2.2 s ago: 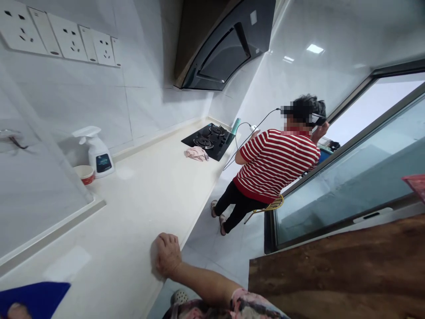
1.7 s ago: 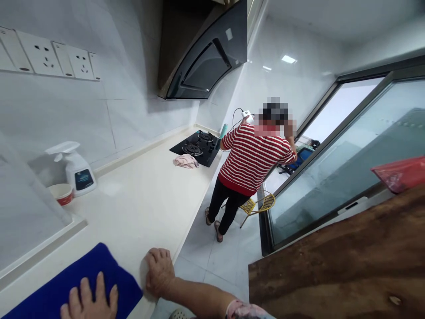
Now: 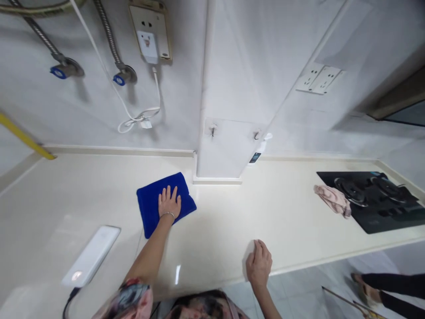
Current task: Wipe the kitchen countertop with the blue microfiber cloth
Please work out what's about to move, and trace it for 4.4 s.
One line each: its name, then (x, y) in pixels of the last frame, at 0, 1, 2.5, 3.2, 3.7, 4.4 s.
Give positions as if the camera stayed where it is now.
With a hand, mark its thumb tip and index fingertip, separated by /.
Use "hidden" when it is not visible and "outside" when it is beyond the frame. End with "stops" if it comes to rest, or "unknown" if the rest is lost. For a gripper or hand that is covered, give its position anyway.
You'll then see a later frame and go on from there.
blue microfiber cloth: (165, 202) (175, 170) (176, 169) (172, 197) (219, 216) (254, 191)
left hand: (179, 196)/(175, 188) (188, 165)/(190, 160) (190, 164)/(192, 160) (188, 198)/(190, 191) (239, 229)/(241, 214) (271, 201)/(273, 193)

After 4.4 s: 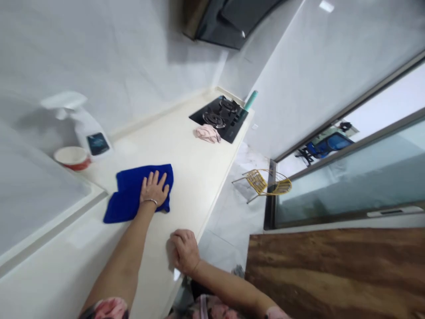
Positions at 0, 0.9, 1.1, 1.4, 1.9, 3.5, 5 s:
blue microfiber cloth: (139, 192) outside outside outside (129, 276) (139, 280) (222, 160)
left hand: (165, 186)/(163, 175) (79, 297)/(63, 278) outside (105, 283)/(75, 279) (163, 254)/(150, 238) (139, 305)/(123, 287) unknown
right hand: (175, 255)/(168, 240) (177, 249)/(170, 239) (176, 250)/(170, 241) (176, 250)/(170, 239) (177, 253)/(169, 242) (234, 286)/(227, 282) (216, 164)/(216, 156)

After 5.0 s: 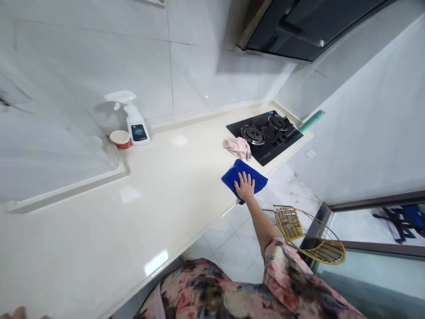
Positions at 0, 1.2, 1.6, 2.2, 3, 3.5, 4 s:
blue microfiber cloth: (244, 180) (207, 137) (177, 143) (160, 181) (229, 184) (213, 153) (208, 134)
right hand: (235, 182)/(238, 174) (195, 134)/(203, 129) (163, 144)/(166, 138) (146, 199)/(141, 190) (222, 190)/(224, 179) (204, 154)/(207, 145) (198, 132)/(204, 126)

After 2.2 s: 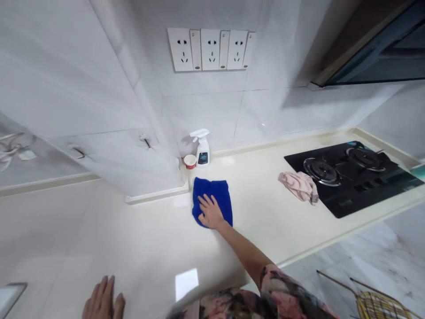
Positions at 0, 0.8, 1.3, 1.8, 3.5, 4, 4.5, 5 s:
blue microfiber cloth: (212, 202) (285, 228) (268, 184) (264, 161) (281, 229) (269, 213) (213, 249) (260, 190)
left hand: (119, 298)/(110, 275) (170, 242)/(163, 227) (168, 243)/(161, 229) (165, 248)/(160, 228) (171, 237)/(163, 228) (171, 240)/(163, 227) (169, 241)/(163, 229) (168, 243)/(162, 231)
right hand: (200, 216)/(197, 206) (274, 232)/(279, 219) (257, 183)/(261, 173) (252, 158)/(260, 153) (276, 239)/(273, 222) (251, 213)/(258, 201) (206, 278)/(197, 256) (252, 193)/(255, 183)

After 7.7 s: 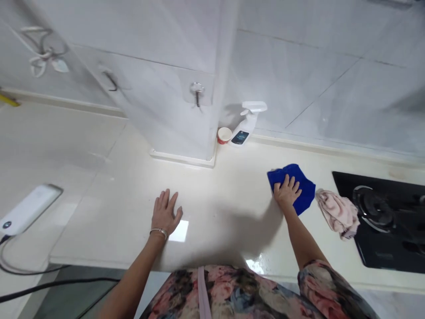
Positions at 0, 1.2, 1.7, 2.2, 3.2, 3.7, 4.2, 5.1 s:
blue microfiber cloth: (292, 188) (210, 196) (155, 175) (153, 210) (177, 209) (171, 232) (192, 246) (235, 256)
left hand: (179, 208)/(176, 194) (112, 221)/(101, 212) (111, 221)/(100, 212) (110, 220)/(101, 211) (113, 220)/(102, 211) stops
right hand: (280, 184)/(289, 176) (201, 203)/(204, 185) (147, 184)/(144, 165) (146, 228)/(135, 214) (176, 223)/(161, 207) (177, 251)/(157, 238) (196, 266)/(175, 261) (237, 279)/(221, 265)

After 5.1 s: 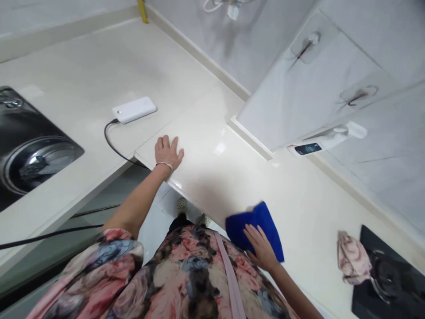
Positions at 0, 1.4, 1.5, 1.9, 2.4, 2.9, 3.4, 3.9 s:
blue microfiber cloth: (255, 232) (231, 144) (237, 152) (257, 158) (238, 146) (224, 130) (230, 147) (286, 212)
right hand: (246, 249)/(242, 231) (226, 141)/(225, 133) (231, 148)/(232, 141) (264, 156)/(267, 149) (237, 140)/(233, 139) (221, 121)/(219, 121) (224, 144)/(229, 135) (280, 205)/(290, 201)

